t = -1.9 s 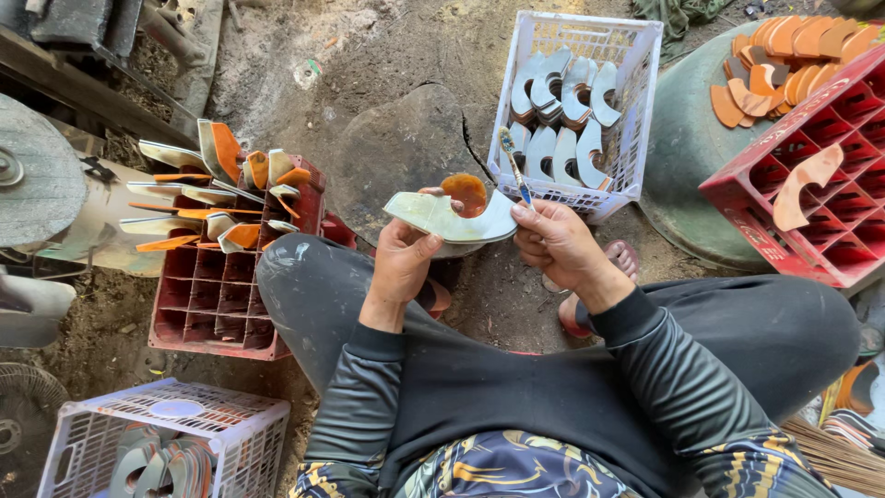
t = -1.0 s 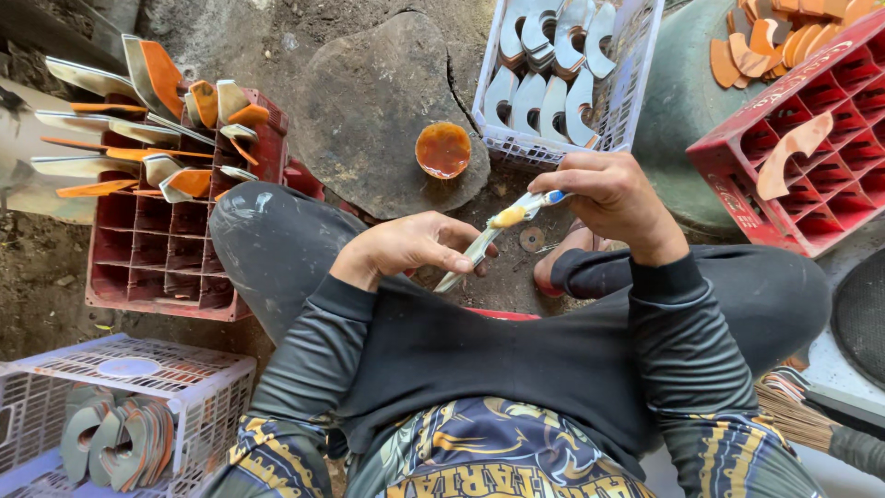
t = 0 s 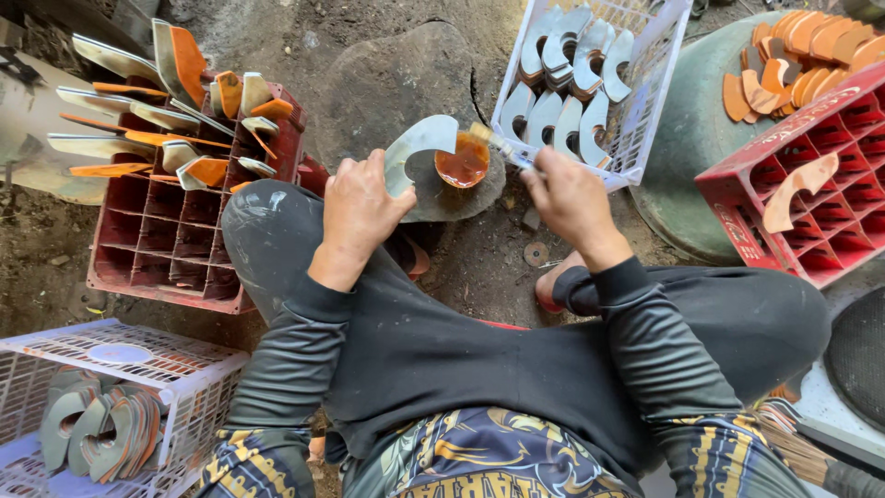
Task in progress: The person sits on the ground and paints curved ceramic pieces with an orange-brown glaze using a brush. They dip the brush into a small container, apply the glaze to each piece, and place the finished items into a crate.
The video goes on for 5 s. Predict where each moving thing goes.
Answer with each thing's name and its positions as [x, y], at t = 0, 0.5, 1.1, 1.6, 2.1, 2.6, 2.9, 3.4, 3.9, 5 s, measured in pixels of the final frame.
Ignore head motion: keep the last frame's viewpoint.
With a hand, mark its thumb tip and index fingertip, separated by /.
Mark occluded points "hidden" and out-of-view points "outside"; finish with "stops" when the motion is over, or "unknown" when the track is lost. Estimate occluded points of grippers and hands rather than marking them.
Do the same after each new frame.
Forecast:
blue and white toothbrush: [509, 149] [486, 157] [504, 158] [506, 165] [506, 158] [481, 161] [499, 151] [461, 179] [510, 151] [498, 167]
stack of grey curved pieces: [409, 144] [403, 140] [405, 135] [404, 137] [405, 136] [421, 142] [433, 143] [437, 139] [438, 142] [427, 145]
left hand: [411, 188]/[383, 168] [408, 186]/[379, 168] [412, 181]/[383, 162] [410, 181]/[382, 162] [412, 182]/[384, 164] [426, 187]/[399, 167] [437, 191]/[408, 165] [440, 188]/[411, 168] [442, 191]/[412, 168] [436, 192]/[404, 170]
right hand: [524, 173]/[543, 172] [499, 167]/[514, 173] [525, 167]/[539, 172] [523, 174]/[534, 177] [524, 175]/[538, 178] [504, 181]/[508, 181] [504, 167]/[512, 170] [485, 191]/[495, 195] [521, 169]/[528, 176] [512, 182]/[522, 189]

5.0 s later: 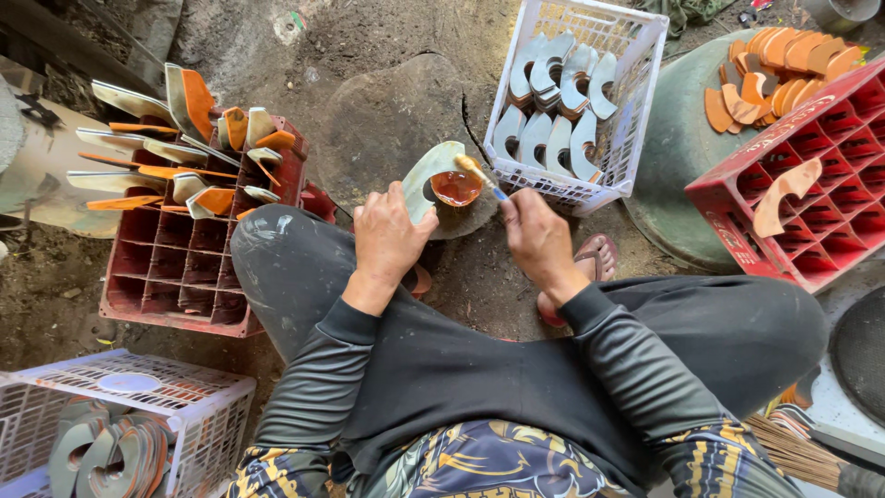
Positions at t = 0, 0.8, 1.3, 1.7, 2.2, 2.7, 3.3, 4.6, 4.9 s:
blue and white toothbrush: [492, 187] [492, 175] [473, 190] [499, 169] [505, 179] [483, 193] [495, 191] [485, 214] [495, 168]
stack of grey curved pieces: [425, 169] [433, 166] [433, 168] [433, 166] [410, 164] [417, 166] [419, 187] [439, 200] [448, 206]
left hand: [434, 212]/[403, 193] [439, 214]/[409, 191] [441, 214]/[410, 192] [440, 215]/[408, 186] [422, 203]/[394, 190] [423, 209]/[395, 185] [380, 196]/[426, 213] [399, 207]/[445, 225] [408, 209]/[455, 230]
right hand: [506, 200]/[516, 207] [509, 194]/[517, 202] [488, 202]/[499, 210] [514, 184]/[525, 191] [524, 194]/[531, 206] [490, 197]/[504, 200] [509, 200]/[519, 204] [499, 222]/[498, 213] [512, 183]/[516, 175]

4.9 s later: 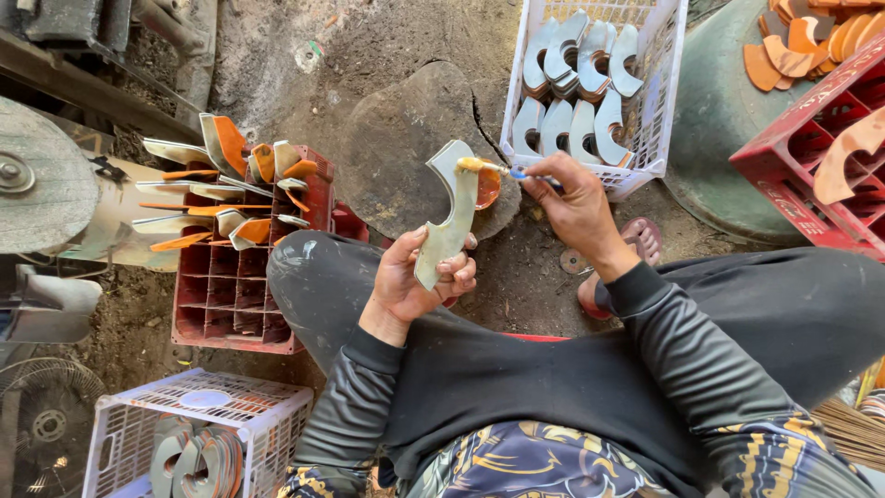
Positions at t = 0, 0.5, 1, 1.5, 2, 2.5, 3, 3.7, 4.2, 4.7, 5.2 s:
blue and white toothbrush: [506, 170] [504, 174] [510, 166] [526, 130] [499, 188] [509, 181] [513, 178] [503, 186] [498, 175] [499, 199] [502, 203]
stack of grey curved pieces: [459, 216] [460, 215] [469, 220] [467, 217] [424, 206] [426, 205] [425, 201] [460, 221] [467, 223] [462, 222] [454, 219]
left hand: [421, 224]/[470, 239] [426, 228]/[473, 237] [433, 234]/[481, 245] [426, 232]/[477, 244] [401, 226]/[444, 222] [406, 230]/[447, 219] [404, 227]/[444, 217] [424, 241]/[474, 247] [435, 243]/[480, 250] [432, 239]/[478, 245] [420, 236]/[470, 241]
right hand: [525, 183]/[528, 174] [519, 185]/[521, 180] [522, 178]/[525, 178] [548, 150]/[556, 149] [514, 191]/[523, 195] [534, 186]/[545, 179] [531, 195]/[545, 185] [523, 199]/[520, 195] [517, 192]/[517, 184] [515, 209]/[515, 200] [517, 212]/[517, 204]

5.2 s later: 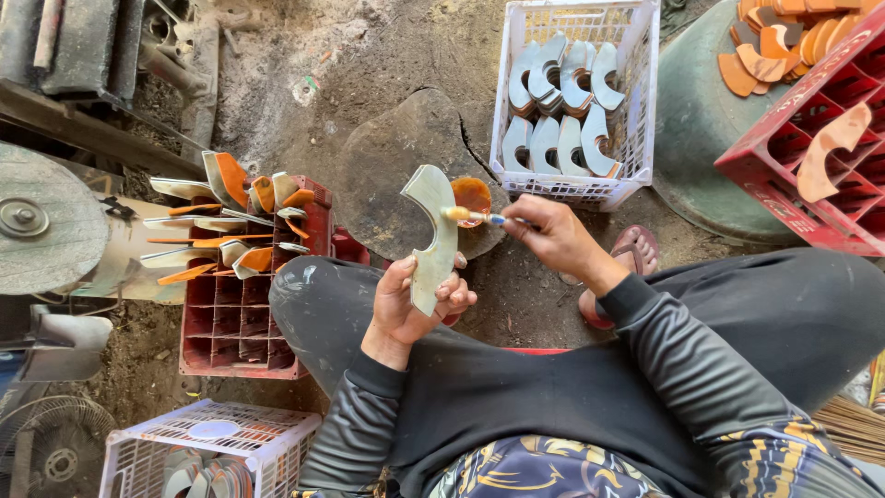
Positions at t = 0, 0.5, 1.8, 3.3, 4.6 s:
blue and white toothbrush: [489, 219] [503, 168] [508, 168] [543, 134] [547, 191]
stack of grey curved pieces: [442, 238] [448, 240] [447, 237] [369, 290] hidden
left hand: [410, 257]/[459, 258] [415, 260]/[465, 263] [411, 255]/[462, 261] [393, 301]/[419, 282] [303, 298]/[277, 304]
right hand: [504, 227]/[504, 219] [520, 184]/[519, 183] [523, 181]/[523, 180] [560, 158]/[559, 164] [565, 202]/[574, 201]

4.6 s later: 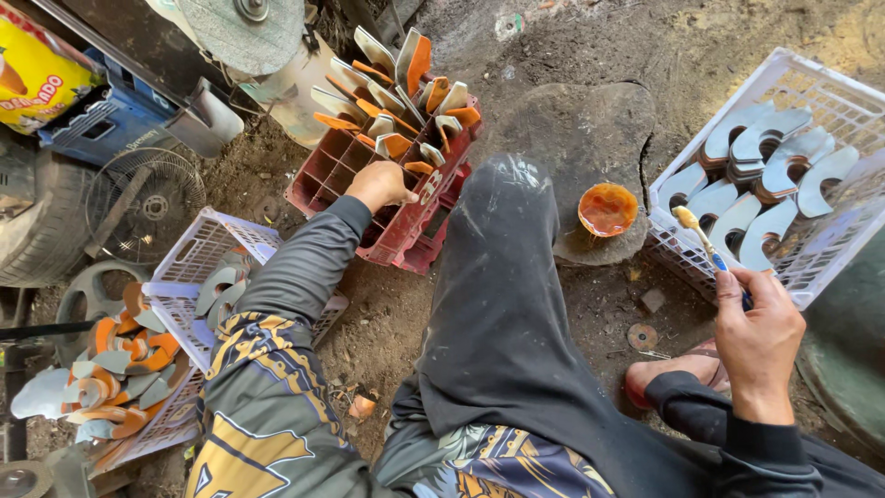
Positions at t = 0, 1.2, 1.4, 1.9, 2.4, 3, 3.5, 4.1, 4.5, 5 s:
blue and white toothbrush: [711, 252] [703, 251] [701, 252] [699, 252] [701, 255] [707, 249] [785, 237] outside outside outside
stack of grey curved pieces: hidden [407, 187] [407, 187] [406, 179] [405, 175] [427, 164] stops
left hand: [416, 199]/[393, 188] [412, 203]/[405, 171] [417, 198]/[407, 169] [416, 189]/[398, 165] [419, 188]/[396, 163] [406, 210]/[372, 188] [489, 209]/[463, 161] [727, 274]/[722, 246] [712, 291]/[724, 263] [669, 259]/[675, 226]
right hand: [723, 272]/[729, 278] [716, 271]/[723, 276] [712, 272]/[720, 278] [710, 272]/[718, 275] [712, 273]/[719, 276] [717, 271]/[725, 275] [793, 266]/[778, 267] outside outside outside

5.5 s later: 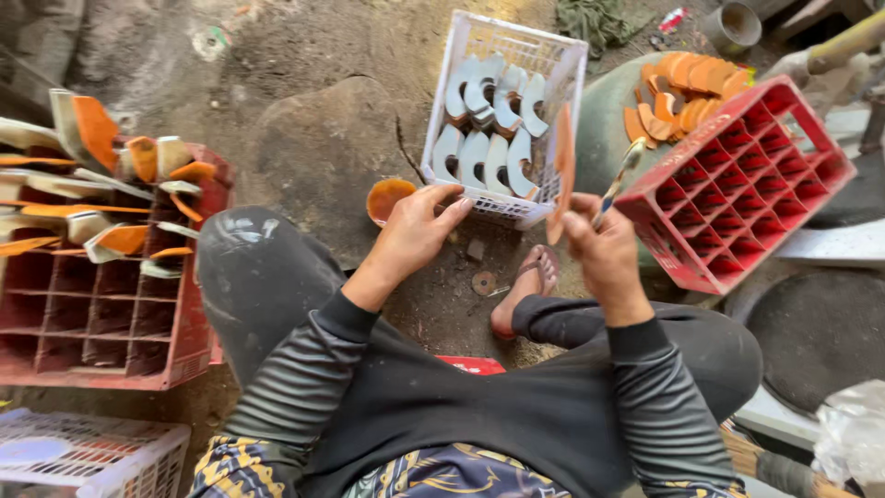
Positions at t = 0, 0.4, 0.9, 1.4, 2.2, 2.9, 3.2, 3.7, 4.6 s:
blue and white toothbrush: [614, 190] [491, 219] [458, 235] [470, 178] [418, 208] [436, 199] [436, 200] [443, 193] [438, 192]
pale orange curved piece: [564, 172] [451, 195] [421, 199] [354, 184] [323, 205] [336, 196] [336, 187] [343, 188] [361, 193]
left hand: [469, 202]/[459, 182] [445, 224]/[459, 213] [421, 225]/[436, 207] [361, 204]/[377, 189] [306, 207]/[336, 205] [316, 198]/[348, 202] [315, 201]/[347, 195] [323, 206]/[346, 202] [335, 205]/[367, 205]
right hand: [571, 218]/[564, 202] [459, 249]/[457, 226] [435, 261]/[438, 236] [451, 213]/[467, 201] [434, 214]/[447, 213] [459, 206]/[470, 212] [462, 205]/[466, 211] [467, 207]/[470, 210] [460, 215]/[461, 210]

